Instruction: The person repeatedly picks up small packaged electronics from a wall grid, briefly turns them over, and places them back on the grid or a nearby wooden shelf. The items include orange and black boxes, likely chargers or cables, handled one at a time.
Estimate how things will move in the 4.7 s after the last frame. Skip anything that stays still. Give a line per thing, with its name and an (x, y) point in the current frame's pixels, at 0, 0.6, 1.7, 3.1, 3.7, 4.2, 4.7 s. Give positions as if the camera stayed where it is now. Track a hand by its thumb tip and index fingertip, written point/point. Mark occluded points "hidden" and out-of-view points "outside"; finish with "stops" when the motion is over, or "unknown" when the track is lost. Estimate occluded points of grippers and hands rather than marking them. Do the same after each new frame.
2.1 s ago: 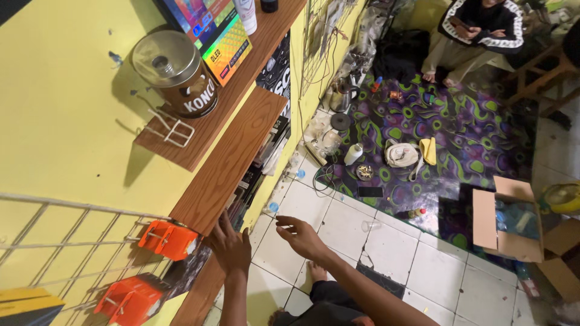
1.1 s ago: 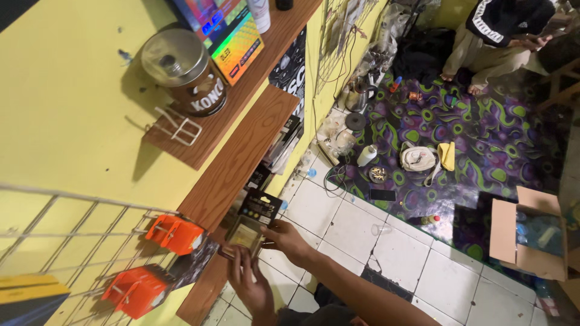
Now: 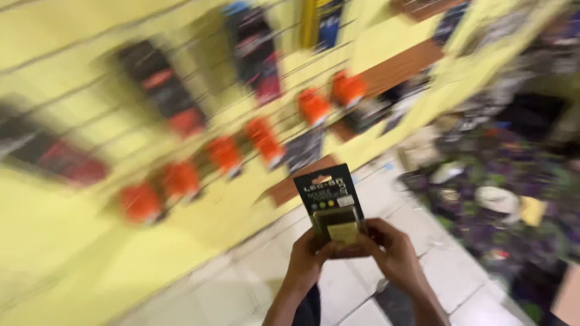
black Log-On battery pack: (333, 213) outside outside hidden hidden hidden hidden
left hand: (336, 240)/(336, 226) outside outside (238, 309)/(247, 295) (306, 227)/(308, 210) (338, 136)/(332, 110) (335, 127)/(332, 104)
right hand: (362, 232)/(361, 225) outside outside outside/(307, 325) (374, 309)/(378, 296) (409, 212)/(410, 206) (395, 129)/(393, 125)

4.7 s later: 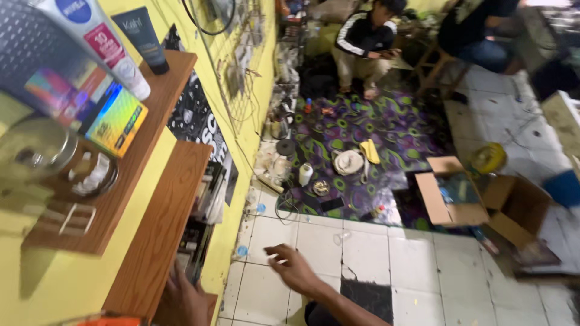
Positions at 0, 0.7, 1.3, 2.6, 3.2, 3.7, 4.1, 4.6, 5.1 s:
black Log-On battery pack: (188, 252) (212, 275) outside hidden hidden hidden hidden hidden hidden
left hand: (202, 286)/(175, 266) (229, 299)/(213, 285) outside unknown
right hand: (269, 263)/(264, 253) (213, 281)/(213, 285) outside unknown

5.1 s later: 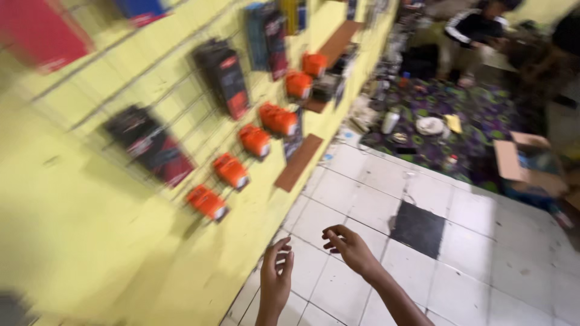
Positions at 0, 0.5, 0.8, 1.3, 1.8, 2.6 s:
left hand: (290, 254)/(290, 240) (329, 187)/(328, 177) (335, 143)/(329, 131) (327, 108)/(313, 90) (314, 103)/(303, 96) (347, 124)/(317, 125)
right hand: (330, 233)/(326, 234) (383, 187)/(376, 190) (377, 147)/(372, 149) (356, 104)/(351, 109) (335, 92)/(333, 99) (331, 126)/(327, 131)

